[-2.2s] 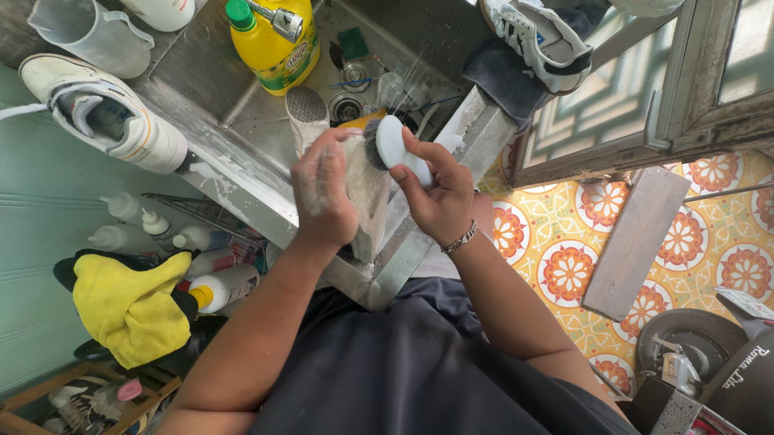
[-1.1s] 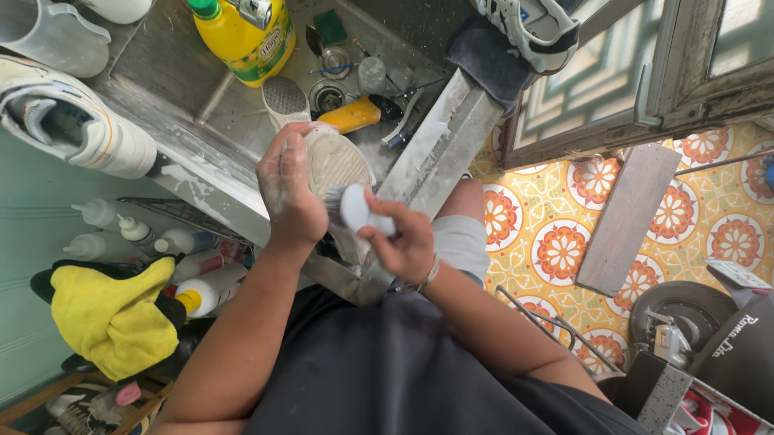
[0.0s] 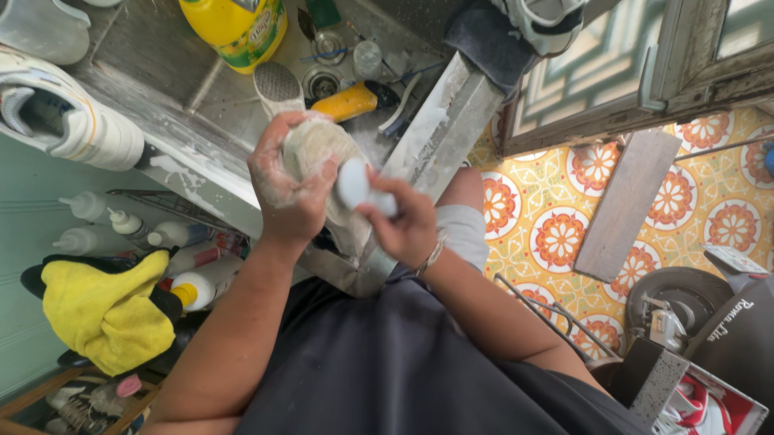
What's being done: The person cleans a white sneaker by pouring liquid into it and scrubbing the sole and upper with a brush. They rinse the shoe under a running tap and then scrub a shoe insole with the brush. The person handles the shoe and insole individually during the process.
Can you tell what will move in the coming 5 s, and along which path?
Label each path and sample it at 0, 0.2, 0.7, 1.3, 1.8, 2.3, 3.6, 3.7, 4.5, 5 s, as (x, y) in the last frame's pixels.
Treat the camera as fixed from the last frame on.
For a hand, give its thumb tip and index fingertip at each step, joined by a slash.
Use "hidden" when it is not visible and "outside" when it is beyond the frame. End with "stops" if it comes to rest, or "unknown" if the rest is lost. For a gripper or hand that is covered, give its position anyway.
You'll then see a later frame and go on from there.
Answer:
black slip-on sneaker with white sole: (328, 179) (329, 186) (327, 179) (300, 200) (269, 245) (288, 265) (301, 217) (301, 223) (300, 228) (290, 229)
pale blue-white scrub brush: (360, 187) (375, 193) (361, 181) (379, 215) (350, 217) (358, 219) (321, 257) (365, 182) (328, 219) (340, 178)
left hand: (331, 160)/(318, 127) (325, 163)/(314, 130) (328, 161)/(317, 125) (304, 189)/(281, 151) (251, 260)/(225, 218) (275, 298)/(247, 254) (296, 291)/(293, 273) (296, 295)/(299, 273) (290, 295)/(293, 282) (244, 263)/(238, 274)
right hand: (366, 208)/(374, 181) (371, 209)/(377, 182) (366, 205)/(377, 178) (382, 230)/(386, 204) (358, 236)/(359, 206) (369, 240)/(371, 208) (348, 262)/(343, 231) (371, 197)/(375, 175) (349, 236)/(348, 207) (354, 210)/(357, 183)

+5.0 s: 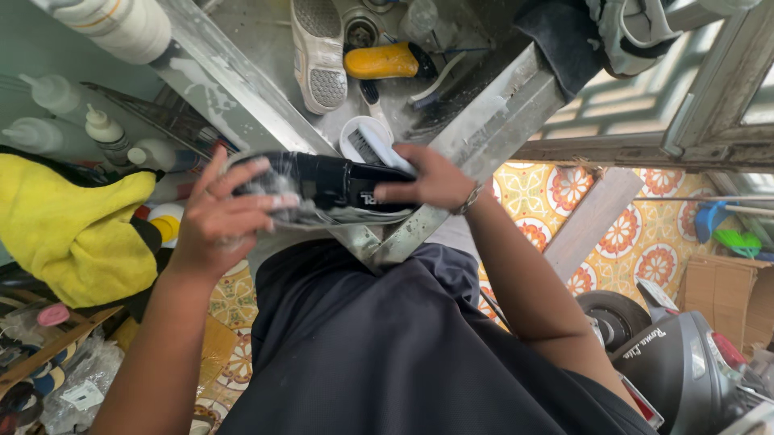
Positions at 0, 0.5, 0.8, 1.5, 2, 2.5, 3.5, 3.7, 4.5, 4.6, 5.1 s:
black slip-on sneaker with white sole: (321, 190) (294, 167) (253, 154) (311, 135) (353, 167) (349, 166) (348, 172) (344, 175) (335, 172) (337, 176) (343, 175)
pale blue-white scrub brush: (379, 147) (370, 177) (368, 132) (405, 113) (438, 130) (402, 183) (450, 140) (414, 179) (391, 175) (394, 184) (432, 131)
left hand: (268, 216)/(262, 228) (327, 240)/(333, 224) (293, 217)/(290, 203) (312, 174)/(323, 155) (364, 210)/(367, 205) (379, 195)/(381, 189) (395, 189)/(397, 162) (398, 190)/(400, 157) (408, 194)/(404, 151) (403, 196)/(402, 153) (394, 187)/(397, 153)
right hand: (387, 184)/(392, 157) (374, 208)/(382, 172) (387, 151)/(383, 134) (428, 159)/(420, 116) (435, 159)/(443, 135) (419, 196)/(428, 169) (435, 173)/(448, 146) (427, 193)/(439, 166) (403, 204)/(413, 178) (407, 200)/(420, 171) (421, 166)/(437, 140)

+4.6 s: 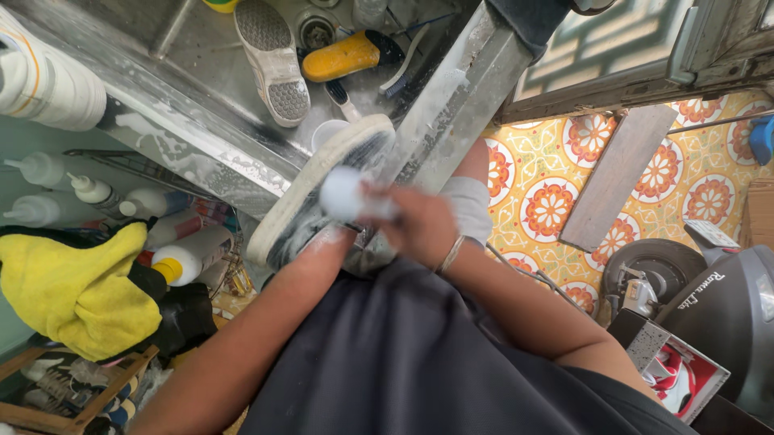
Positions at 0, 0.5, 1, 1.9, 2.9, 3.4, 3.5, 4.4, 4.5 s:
black slip-on sneaker with white sole: (312, 191) (317, 189) (325, 200) (340, 177) (350, 176) (355, 183) (355, 198) (326, 175) (319, 174)
pale blue-white scrub brush: (351, 197) (380, 133) (365, 178) (340, 215) (343, 218) (411, 129) (366, 186) (398, 144) (360, 200)
left hand: (384, 196)/(374, 153) (372, 190)/(368, 154) (365, 194)/(370, 164) (341, 221)/(353, 196) (328, 208)/(343, 189) (339, 210)/(344, 203) (340, 218)/(351, 203) (340, 233)/(346, 224) (341, 230)/(346, 222)
right hand: (369, 210)/(374, 178) (377, 172)/(386, 142) (380, 195)/(384, 166) (366, 226)/(369, 191) (370, 229)/(367, 198) (408, 163)/(414, 137) (389, 199)/(392, 168) (403, 173)/(408, 144) (388, 210)/(386, 178)

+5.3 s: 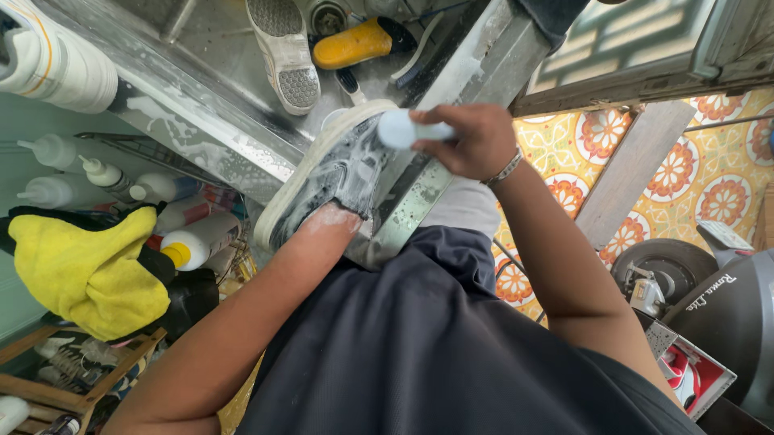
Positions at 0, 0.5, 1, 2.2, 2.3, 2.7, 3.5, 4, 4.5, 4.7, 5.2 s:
black slip-on sneaker with white sole: (329, 175) (322, 175) (334, 178) (269, 134) (296, 137) (346, 140) (307, 95) (341, 102) (335, 94) (310, 108) (310, 109)
pale blue-white scrub brush: (405, 129) (361, 187) (426, 115) (348, 127) (360, 100) (340, 199) (404, 112) (391, 122) (318, 151) (398, 104) (325, 165)
left hand: (358, 204)/(360, 198) (377, 176)/(376, 172) (377, 175)/(376, 172) (289, 195)/(291, 187) (298, 187)/(298, 172) (324, 156)/(343, 161) (342, 99)/(334, 91) (345, 82)/(363, 72) (313, 99)/(358, 81) (294, 109)/(331, 82) (289, 129)/(335, 106)
right hand: (403, 158)/(407, 130) (385, 198)/(387, 168) (416, 140)/(433, 119) (375, 141)/(357, 113) (388, 139)/(370, 98) (363, 211)/(361, 179) (400, 144)/(413, 112) (384, 153)/(401, 117) (354, 171)/(360, 139) (390, 128)/(403, 92) (362, 170)/(373, 138)

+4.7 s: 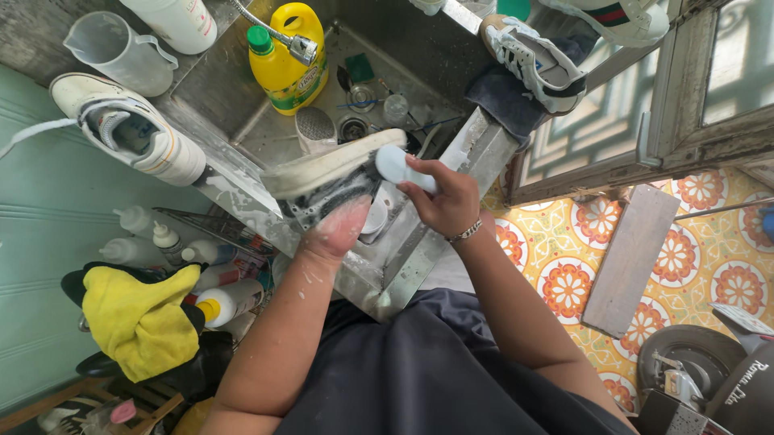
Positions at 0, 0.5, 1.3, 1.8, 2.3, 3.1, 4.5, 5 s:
black slip-on sneaker with white sole: (335, 175) (335, 174) (342, 183) (350, 183) (337, 189) (355, 169) (319, 195) (338, 200)
pale blue-white scrub brush: (399, 168) (344, 211) (394, 168) (330, 216) (381, 191) (333, 202) (377, 209) (440, 189)
left hand: (323, 176)/(352, 157) (318, 188)/(354, 172) (345, 199)/(368, 182) (346, 203)/(371, 185) (336, 210)/(362, 184) (348, 192)/(364, 171) (352, 228)/(343, 200) (326, 261)/(326, 261)
right hand: (394, 185)/(403, 160) (372, 216)/(380, 192) (388, 193)/(397, 167) (363, 229)/(363, 198) (381, 212)/(385, 183) (363, 215)/(358, 184) (381, 223)/(392, 200) (442, 209)/(449, 195)

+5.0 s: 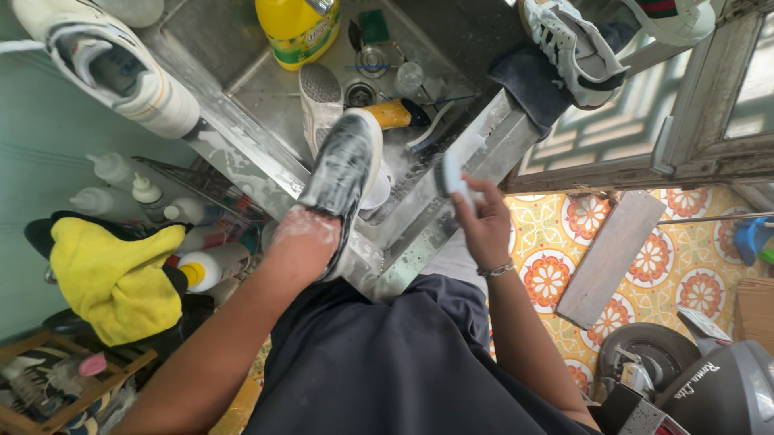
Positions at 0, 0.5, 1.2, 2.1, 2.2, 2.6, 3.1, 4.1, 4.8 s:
black slip-on sneaker with white sole: (342, 179) (349, 191) (344, 193) (387, 101) (391, 88) (396, 72) (416, 66) (410, 62) (406, 50)
pale blue-white scrub brush: (452, 176) (389, 178) (413, 152) (368, 88) (369, 81) (377, 66) (397, 57) (392, 51) (385, 41)
left hand: (326, 242)/(325, 242) (337, 241)/(334, 248) (338, 239)/(331, 242) (341, 62)/(348, 58) outside outside (365, 62)/(369, 62) (351, 24)/(352, 34) (331, 45)/(336, 57)
right hand: (453, 198)/(461, 184) (395, 195)/(406, 177) (407, 173)/(421, 155) (377, 71)/(373, 74) (376, 66)/(390, 53) (377, 54)/(406, 24) (397, 48)/(440, 25) (389, 45)/(424, 16) (382, 36)/(411, 1)

